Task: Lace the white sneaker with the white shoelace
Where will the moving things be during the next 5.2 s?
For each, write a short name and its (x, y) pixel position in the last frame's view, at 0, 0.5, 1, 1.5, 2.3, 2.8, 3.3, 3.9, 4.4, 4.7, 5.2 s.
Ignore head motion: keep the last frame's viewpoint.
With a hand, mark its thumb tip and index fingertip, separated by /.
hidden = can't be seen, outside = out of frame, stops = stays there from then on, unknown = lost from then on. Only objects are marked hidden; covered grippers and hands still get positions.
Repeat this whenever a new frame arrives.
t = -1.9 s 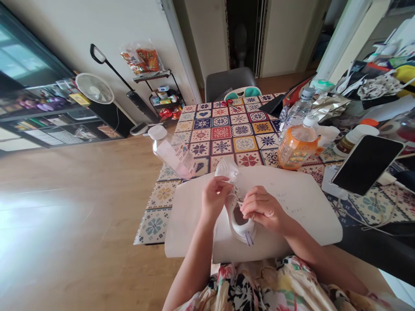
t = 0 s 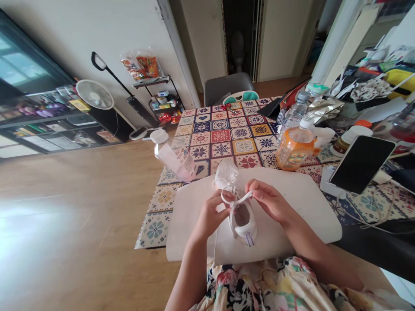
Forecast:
white shoelace: (235, 202) (236, 199) (235, 204) (238, 201) (235, 203) (236, 198) (236, 200) (236, 201) (235, 197) (235, 196) (234, 194)
left hand: (237, 209)/(232, 210) (189, 205)/(202, 212) (238, 212)/(238, 202) (245, 209)/(244, 213) (235, 202)/(231, 203) (195, 186)/(192, 193) (225, 203)/(224, 208) (221, 211)/(220, 218) (236, 200)/(237, 204) (239, 198)/(234, 190) (238, 198)/(234, 199)
right hand: (254, 192)/(255, 200) (293, 167)/(289, 176) (246, 205)/(239, 206) (246, 199)/(248, 203) (240, 207)/(231, 208) (277, 173)/(278, 183) (256, 194)/(258, 204) (257, 207)/(260, 211) (236, 194)/(233, 193) (237, 199)/(236, 197) (238, 188)/(234, 187)

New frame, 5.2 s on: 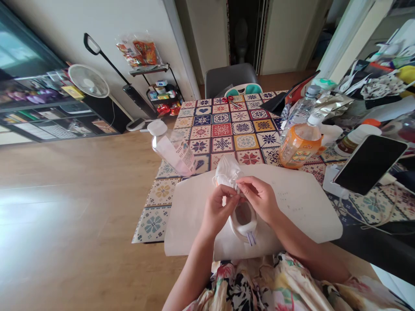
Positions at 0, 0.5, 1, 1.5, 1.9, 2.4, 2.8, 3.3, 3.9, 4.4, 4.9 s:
white shoelace: (236, 191) (237, 193) (237, 193) (238, 197) (238, 198) (239, 203) (237, 206) (234, 200) (239, 198) (232, 200) (234, 191)
left hand: (240, 195)/(236, 197) (237, 193)/(236, 193) (237, 191)/(235, 191) (230, 185)/(224, 178) (229, 190)/(224, 185) (238, 208)/(238, 200) (239, 204)/(236, 206) (230, 196)/(236, 198) (181, 200)/(191, 211) (234, 202)/(235, 197) (235, 199)/(231, 189)
right hand: (241, 186)/(236, 185) (239, 194)/(237, 198) (240, 198)/(237, 201) (246, 212)/(249, 217) (243, 206)/(243, 203) (254, 205)/(253, 211) (241, 200)/(240, 203) (243, 201)/(241, 202) (287, 170)/(283, 178) (234, 208)/(229, 206) (239, 198)/(235, 201)

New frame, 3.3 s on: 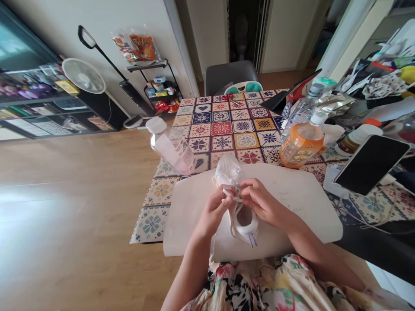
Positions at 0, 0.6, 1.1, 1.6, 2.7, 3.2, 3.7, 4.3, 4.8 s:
white shoelace: (235, 200) (240, 199) (233, 200) (235, 191) (235, 195) (235, 197) (240, 196) (240, 199) (240, 202)
left hand: (231, 196)/(237, 198) (181, 201)/(191, 211) (235, 202)/(236, 197) (236, 200)/(232, 189) (240, 204)/(240, 203) (239, 197)/(234, 199) (200, 194)/(185, 190) (229, 205)/(229, 204) (227, 209)/(226, 217)
right hand: (244, 201)/(242, 202) (290, 170)/(285, 178) (235, 209)/(230, 207) (241, 199)/(236, 202) (238, 203)/(239, 207) (238, 201)/(235, 199) (280, 169)/(280, 178) (259, 197)/(259, 204) (264, 206)/(265, 212)

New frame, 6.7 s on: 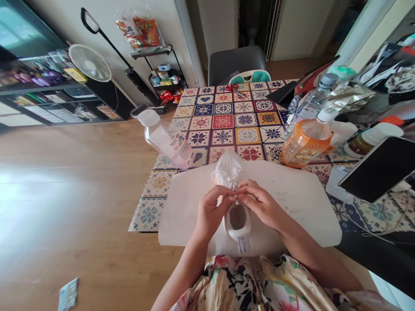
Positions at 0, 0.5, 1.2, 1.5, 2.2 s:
white shoelace: (235, 194) (234, 196) (229, 199) (228, 199) (234, 201)
left hand: (234, 197)/(236, 197) (232, 192)/(231, 199) (227, 185)/(228, 187) (223, 197)/(225, 197) (236, 204)/(233, 206)
right hand: (238, 195)/(234, 201) (240, 203)/(237, 207) (242, 217)/(242, 219) (238, 203)/(231, 195) (243, 205)/(235, 201)

